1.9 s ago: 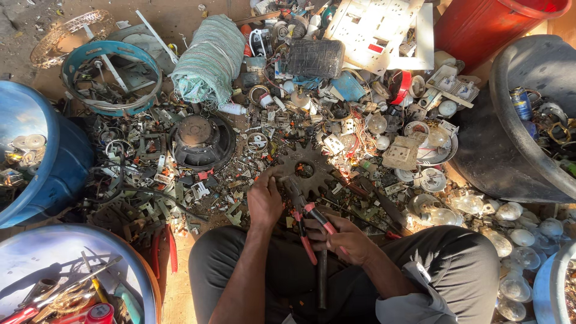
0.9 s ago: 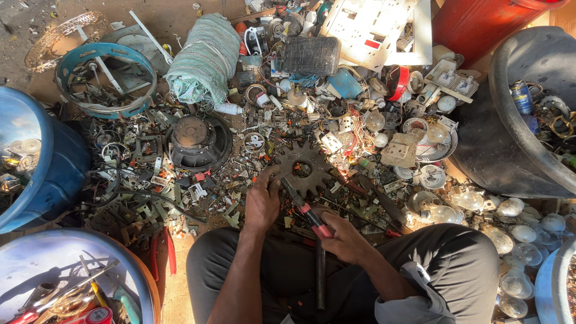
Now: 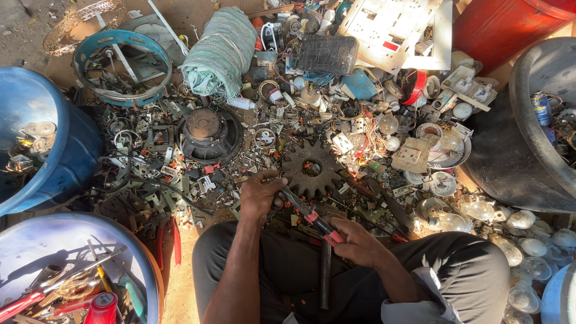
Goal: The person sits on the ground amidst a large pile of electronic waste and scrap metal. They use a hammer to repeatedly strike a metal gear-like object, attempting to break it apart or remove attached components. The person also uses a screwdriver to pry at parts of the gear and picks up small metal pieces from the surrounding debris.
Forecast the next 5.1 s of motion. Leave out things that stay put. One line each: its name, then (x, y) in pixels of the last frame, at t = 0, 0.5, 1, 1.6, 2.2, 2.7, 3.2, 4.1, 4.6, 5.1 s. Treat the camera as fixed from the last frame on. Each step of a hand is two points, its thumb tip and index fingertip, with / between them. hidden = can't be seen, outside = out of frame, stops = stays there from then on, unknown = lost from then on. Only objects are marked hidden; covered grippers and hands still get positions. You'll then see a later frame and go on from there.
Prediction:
red and black handled pliers: (312, 218) (320, 208) (317, 204) (315, 207) (315, 205) (317, 206) (316, 204) (321, 225) stops
small dark metal component: (282, 189) (294, 176) (299, 179) (297, 181) (299, 180) (301, 179) (302, 175) (294, 176) (256, 173) hidden
left hand: (285, 180)/(279, 175) (294, 180)/(292, 170) (296, 183)/(296, 178) (294, 183)/(294, 180) (296, 183)/(297, 181) (299, 183)/(301, 181) (297, 173)/(304, 176) (289, 168)/(294, 182) (250, 168)/(257, 176) (281, 189)/(278, 186)
right hand: (340, 250)/(324, 231) (338, 241)/(332, 229) (335, 240)/(323, 209) (328, 239)/(317, 216) (326, 242)/(317, 215) (312, 223)/(320, 237) (312, 220)/(321, 236) (335, 239)/(336, 224) (406, 211)/(407, 202) (574, 271)/outside

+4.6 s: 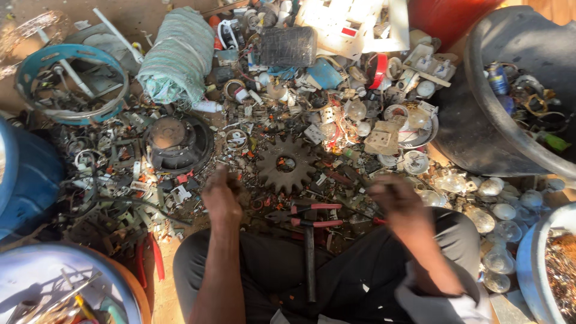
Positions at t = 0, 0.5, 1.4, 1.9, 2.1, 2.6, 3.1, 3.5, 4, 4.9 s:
red and black handled pliers: (301, 215) (301, 215) (298, 219) (285, 228) (309, 199) (341, 168) stops
metal-handled hammer: (309, 246) (309, 246) (309, 246) (309, 246) (309, 246) (311, 243) (325, 231) (312, 206) (313, 191) (313, 191)
small off-white switch part: hidden hidden hidden hidden (234, 160) (269, 174) (274, 176) (274, 176) (271, 176) (267, 175)
left hand: (222, 171)/(231, 179) (261, 188)/(257, 186) (125, 176)/(93, 172) (244, 171)/(249, 156) (240, 158)/(235, 160) (261, 177)/(264, 174) (266, 177)/(261, 175) (265, 178)/(264, 177) (265, 177)/(267, 178) (264, 179)/(253, 174)
right hand: (380, 195)/(381, 187) (544, 232)/(560, 229) (314, 234)/(309, 207) (303, 235)/(306, 226) (323, 203)/(326, 199) (308, 226)/(329, 219) (314, 227)/(319, 228) (310, 223)/(316, 204) (305, 199)/(308, 190) (307, 197)/(310, 186)

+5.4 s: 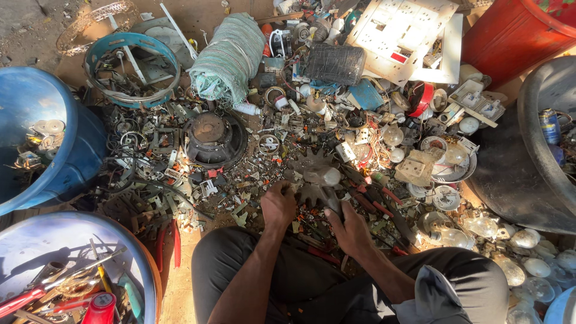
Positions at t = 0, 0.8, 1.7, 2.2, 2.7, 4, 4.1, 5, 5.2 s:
metal-handled hammer: (331, 200) (330, 199) (342, 206) (338, 200) (336, 223) (336, 235) stops
small off-white switch part: (296, 188) (299, 188) (297, 190) (298, 182) (311, 200) (326, 252) (328, 251) stops
left hand: (288, 189)/(288, 184) (292, 189)/(294, 187) (291, 188)/(294, 188) (291, 188)/(292, 184) (305, 196)/(309, 193) (329, 245)/(332, 252) stops
right hand: (328, 212)/(331, 212) (329, 213)/(332, 211) (334, 213)/(337, 210) (335, 209)/(336, 216) (326, 224)/(331, 222) (331, 254)/(329, 257) (332, 256)/(329, 259) (334, 256)/(330, 255) (338, 252)/(335, 257)

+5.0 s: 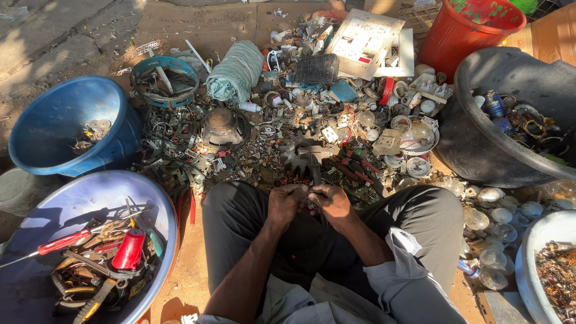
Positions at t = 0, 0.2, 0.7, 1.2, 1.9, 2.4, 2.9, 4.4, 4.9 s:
small off-white switch part: (308, 191) (306, 190) (301, 187) (282, 170) (253, 163) (259, 164) stops
left hand: (305, 186)/(310, 194) (303, 184)/(308, 189) (299, 180)/(300, 181) (276, 167)/(278, 170) (250, 164)/(257, 167) (257, 166)/(264, 170) (260, 165)/(267, 169) stops
right hand: (307, 193)/(306, 196) (311, 189)/(309, 196) (305, 188)/(302, 193) (288, 177)/(284, 177) (260, 141)/(260, 139) (261, 142)/(260, 141) (262, 141)/(261, 141) (256, 141)/(255, 140) (259, 151)/(263, 149)

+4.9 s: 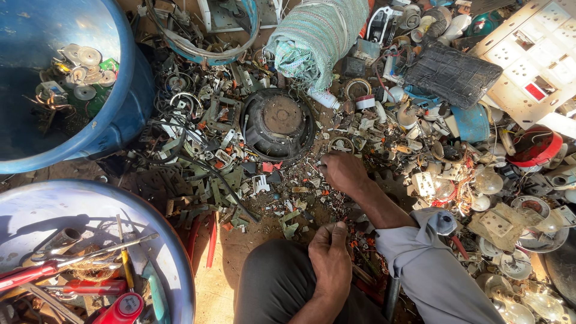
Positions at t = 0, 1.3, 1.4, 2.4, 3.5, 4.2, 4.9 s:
small off-white switch part: (342, 221) (338, 220) (341, 217) (402, 268) (399, 266) (402, 268) (398, 264)
left hand: (339, 223)/(348, 232) (336, 222)/(343, 232) (341, 221)/(349, 225) (395, 264)/(394, 249) (400, 270)/(395, 246) (402, 271)/(402, 251) (395, 264)/(391, 247)
right hand: (321, 170)/(327, 167) (318, 140)/(317, 135) (348, 170)/(345, 176) (413, 277)/(404, 277) (404, 272)/(397, 271) stops

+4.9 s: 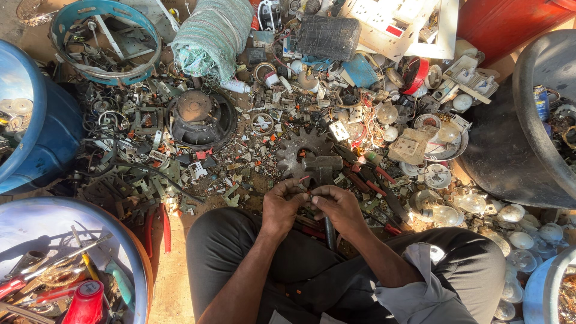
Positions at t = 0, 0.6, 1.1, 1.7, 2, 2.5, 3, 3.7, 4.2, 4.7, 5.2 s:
left hand: (305, 195)/(302, 183) (306, 196)/(302, 183) (304, 194)/(299, 183) (301, 194)/(302, 187) (301, 194)/(303, 188) (302, 193)/(301, 189) (300, 195)/(298, 192) (299, 194)/(297, 187) (294, 186)/(300, 187) (299, 190)/(300, 193) (299, 195)/(302, 193)
right hand: (314, 200)/(311, 198) (314, 200)/(311, 197) (313, 199)/(308, 201) (312, 202)/(309, 197) (313, 201)/(309, 197) (311, 201)/(308, 198) (311, 203)/(308, 200) (323, 195)/(321, 192) (458, 202)/(456, 195) (486, 260)/(491, 242) (314, 206)/(309, 204)

